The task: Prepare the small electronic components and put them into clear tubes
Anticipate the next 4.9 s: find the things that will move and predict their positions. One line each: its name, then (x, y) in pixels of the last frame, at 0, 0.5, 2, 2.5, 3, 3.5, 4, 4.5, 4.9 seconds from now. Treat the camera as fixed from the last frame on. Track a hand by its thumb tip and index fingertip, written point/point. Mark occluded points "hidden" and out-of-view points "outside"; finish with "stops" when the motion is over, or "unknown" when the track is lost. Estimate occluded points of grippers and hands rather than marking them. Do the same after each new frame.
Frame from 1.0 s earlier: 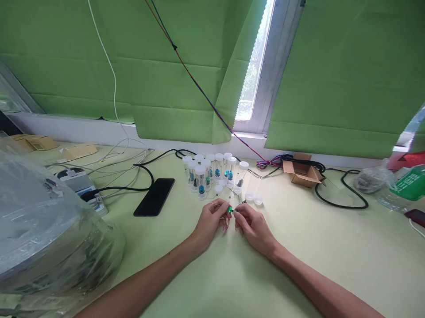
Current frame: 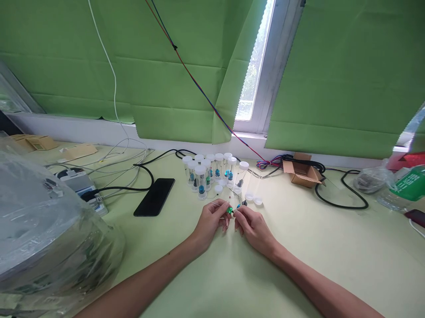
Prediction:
right hand: (236, 212)/(237, 224) (233, 215)/(233, 215) (237, 211)/(237, 227) (232, 216)/(234, 215) (235, 213)/(235, 226) (234, 215)/(233, 221) (237, 212)/(236, 229) (233, 216)/(232, 221) (234, 214)/(233, 227)

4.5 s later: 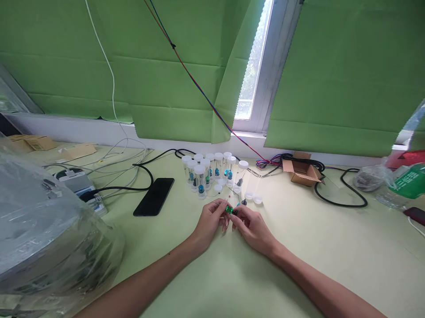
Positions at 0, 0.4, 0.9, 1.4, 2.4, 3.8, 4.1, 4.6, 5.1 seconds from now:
right hand: (232, 215)/(232, 220) (233, 213)/(233, 226) (232, 215)/(233, 217) (234, 213)/(235, 225) (235, 212)/(236, 226) (232, 217)/(232, 212) (232, 216)/(233, 218) (235, 213)/(237, 227) (235, 211)/(237, 228)

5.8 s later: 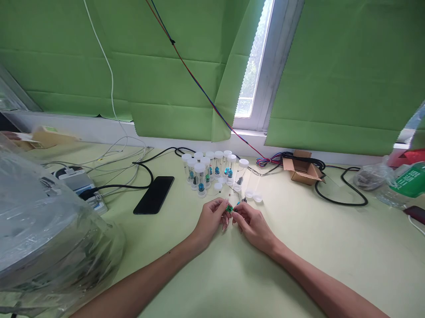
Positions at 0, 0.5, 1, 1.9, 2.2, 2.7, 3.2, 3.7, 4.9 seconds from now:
right hand: (233, 213)/(232, 216) (234, 210)/(233, 217) (234, 212)/(234, 218) (232, 214)/(232, 215) (233, 213)/(232, 220) (234, 210)/(237, 227) (232, 213)/(231, 219) (232, 214)/(230, 216) (234, 211)/(234, 221)

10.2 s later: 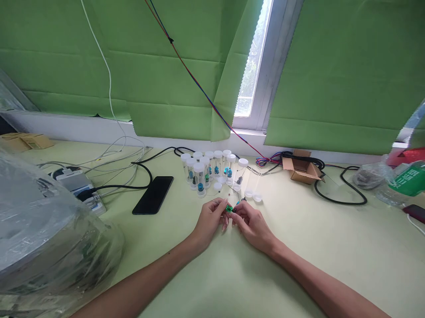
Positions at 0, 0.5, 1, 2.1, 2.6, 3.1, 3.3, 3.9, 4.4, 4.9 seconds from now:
right hand: (232, 214)/(232, 215) (233, 211)/(233, 220) (232, 214)/(232, 216) (233, 213)/(232, 219) (232, 214)/(232, 215) (234, 212)/(235, 224) (234, 212)/(234, 222) (233, 211)/(234, 222) (231, 215)/(232, 216) (234, 211)/(234, 223)

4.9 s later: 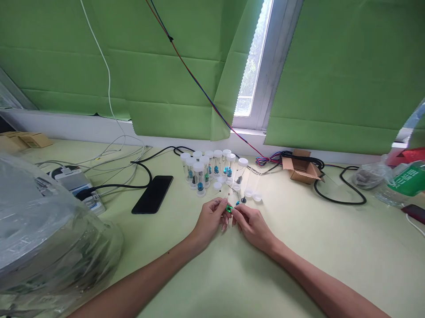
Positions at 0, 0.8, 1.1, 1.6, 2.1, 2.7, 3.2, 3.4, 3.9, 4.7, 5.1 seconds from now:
right hand: (233, 210)/(233, 223) (233, 211)/(232, 218) (232, 214)/(232, 215) (234, 210)/(234, 223) (233, 211)/(233, 219) (231, 214)/(232, 213) (234, 211)/(233, 220) (230, 214)/(232, 214) (232, 212)/(232, 216) (235, 209)/(235, 224) (232, 214)/(233, 217)

